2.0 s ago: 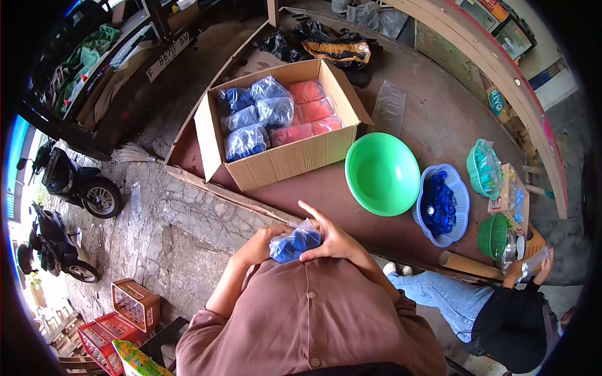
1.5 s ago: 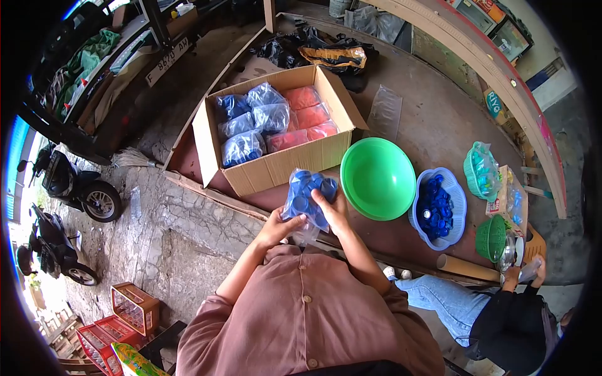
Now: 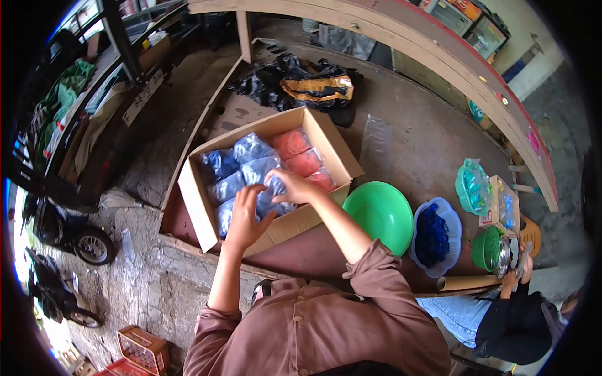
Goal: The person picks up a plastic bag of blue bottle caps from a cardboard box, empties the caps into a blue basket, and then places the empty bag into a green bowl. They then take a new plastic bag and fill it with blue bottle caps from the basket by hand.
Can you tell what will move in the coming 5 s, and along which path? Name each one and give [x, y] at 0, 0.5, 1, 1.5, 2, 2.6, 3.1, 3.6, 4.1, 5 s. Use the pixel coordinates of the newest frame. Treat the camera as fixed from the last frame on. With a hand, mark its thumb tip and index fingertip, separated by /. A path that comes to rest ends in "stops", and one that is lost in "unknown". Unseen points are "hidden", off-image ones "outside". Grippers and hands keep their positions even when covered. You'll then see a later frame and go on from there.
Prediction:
clear plastic bag: [376, 143] [376, 143] [376, 143] [377, 145] [384, 135] [403, 161] [401, 265] [420, 290] [398, 322] [378, 292]
left hand: [271, 212]/[262, 187] [282, 211]/[270, 187] [282, 217]/[263, 187] [276, 229]/[257, 203] [277, 234]/[258, 209] [297, 261]/[292, 241] [350, 254]/[368, 233] [386, 293]/[387, 281] [380, 343]/[366, 334] [379, 306]/[375, 303]
right hand: [274, 201]/[266, 179] [370, 157]/[376, 150] [371, 174]/[389, 168] [366, 170]/[374, 169] [390, 152]/[389, 150] [421, 169]/[422, 160] [443, 267]/[441, 256] [452, 277]/[449, 271] [420, 294]/[419, 283] [405, 278]/[401, 273]

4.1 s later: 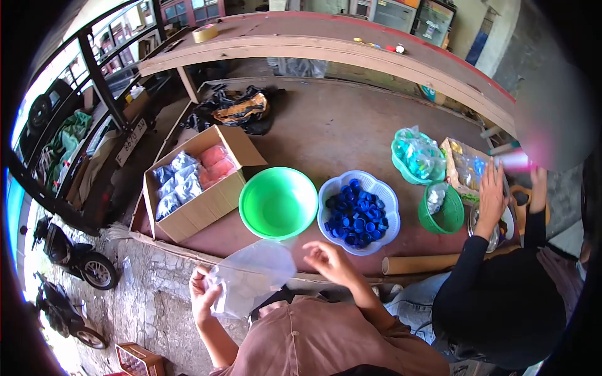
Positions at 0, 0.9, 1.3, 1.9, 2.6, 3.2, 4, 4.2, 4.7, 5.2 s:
clear plastic bag: [250, 275] [252, 257] [252, 261] [249, 252] [252, 267] [277, 278] [279, 272] [286, 264] [308, 263] [300, 259]
left hand: [218, 287]/[209, 276] [268, 276]/[262, 271] [286, 281]/[265, 261] [265, 274]/[258, 265] [254, 266]/[265, 265] [262, 272]/[277, 280] [266, 260]/[282, 259] [266, 254]/[281, 243] [303, 277]/[306, 258] [293, 256]/[289, 252]
right hand: [304, 261]/[305, 249] [287, 244]/[282, 239] [283, 247]/[283, 245] [274, 252]/[277, 250] [274, 253]/[270, 255] [285, 245]/[273, 242] [299, 251]/[282, 243] [313, 251]/[295, 241] [330, 254]/[320, 237] [311, 258]/[311, 234]

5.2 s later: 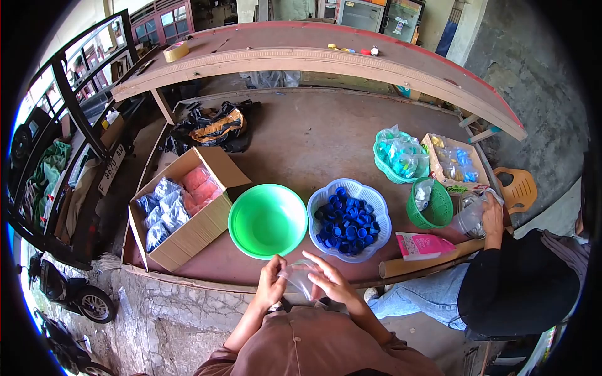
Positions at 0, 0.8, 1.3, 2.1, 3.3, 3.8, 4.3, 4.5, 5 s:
clear plastic bag: [300, 279] [305, 283] [302, 273] [294, 250] [306, 274] [292, 256] [279, 258] stops
left hand: [291, 274]/[286, 272] [300, 280]/[291, 270] [286, 277]/[290, 269] [282, 265]/[277, 263] [305, 291]/[314, 250] [298, 270]/[290, 234] [289, 273]/[274, 235] [287, 273]/[275, 237] [290, 273]/[280, 238]
right hand: [309, 275]/[306, 251] [310, 277]/[309, 252] [313, 271]/[312, 254] [309, 268]/[307, 261] [301, 283]/[304, 269] [350, 234]/[351, 226] [355, 217]/[342, 226] [357, 217]/[342, 223] [343, 218]/[356, 206]

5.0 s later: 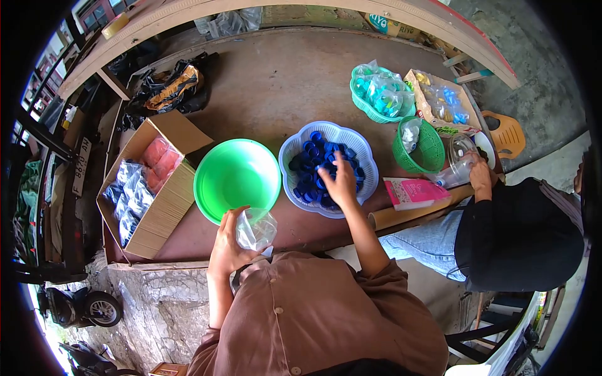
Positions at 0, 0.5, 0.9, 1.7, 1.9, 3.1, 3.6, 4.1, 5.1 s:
clear plastic bag: [256, 229] [246, 223] [264, 215] [272, 222] [271, 221] [265, 223] [270, 225] [263, 222] [268, 224]
blue bottle cap: hidden [320, 174] [269, 211] hidden hidden hidden hidden hidden hidden
left hand: [267, 245]/[248, 205] [256, 239]/[236, 201] [277, 227]/[260, 194] [279, 235]/[263, 201] [278, 234]/[262, 201] [269, 235]/[258, 204] [279, 238]/[270, 206] [269, 235]/[256, 204] [274, 234]/[261, 206]
right hand: [321, 168]/[336, 153] [318, 177]/[317, 166] [277, 206]/[273, 200] [330, 190]/[335, 186] [337, 175]/[334, 185] [308, 181]/[307, 182] [275, 227]/[274, 223] [298, 172]/[297, 167] [305, 175]/[306, 171]

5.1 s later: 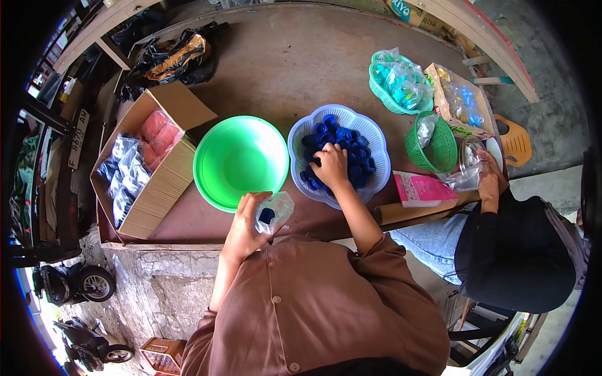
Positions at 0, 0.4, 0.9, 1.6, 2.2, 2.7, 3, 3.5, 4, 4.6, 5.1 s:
right hand: [314, 160]/[315, 156] [331, 164]/[327, 168] [306, 171]/[307, 163] [318, 160]/[315, 153] [304, 162]/[305, 156] [314, 149]/[315, 144] [317, 140]/[318, 135] [309, 182]/[305, 171] [312, 146]/[313, 141] [312, 165]/[308, 172] [317, 139]/[323, 137]

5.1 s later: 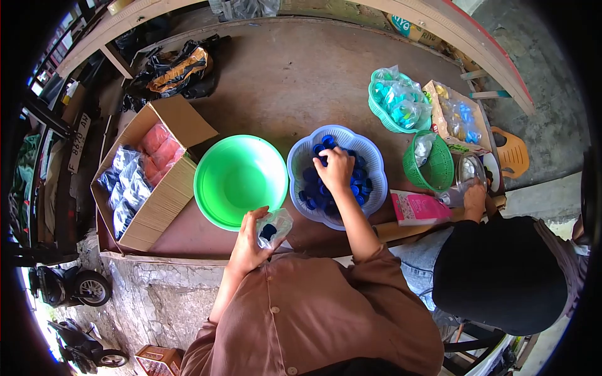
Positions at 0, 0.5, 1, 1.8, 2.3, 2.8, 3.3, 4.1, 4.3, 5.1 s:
blue bottle cap: hidden hidden hidden hidden hidden [319, 159] [269, 223] hidden hidden hidden
right hand: [315, 159]/[321, 157] [329, 163]/[324, 163] [287, 211]/[285, 205] [324, 177]/[321, 182] [312, 171]/[313, 167] [323, 156]/[321, 160] [276, 226]/[276, 223] [314, 170]/[322, 163] [312, 174]/[316, 166] [301, 206]/[310, 194]

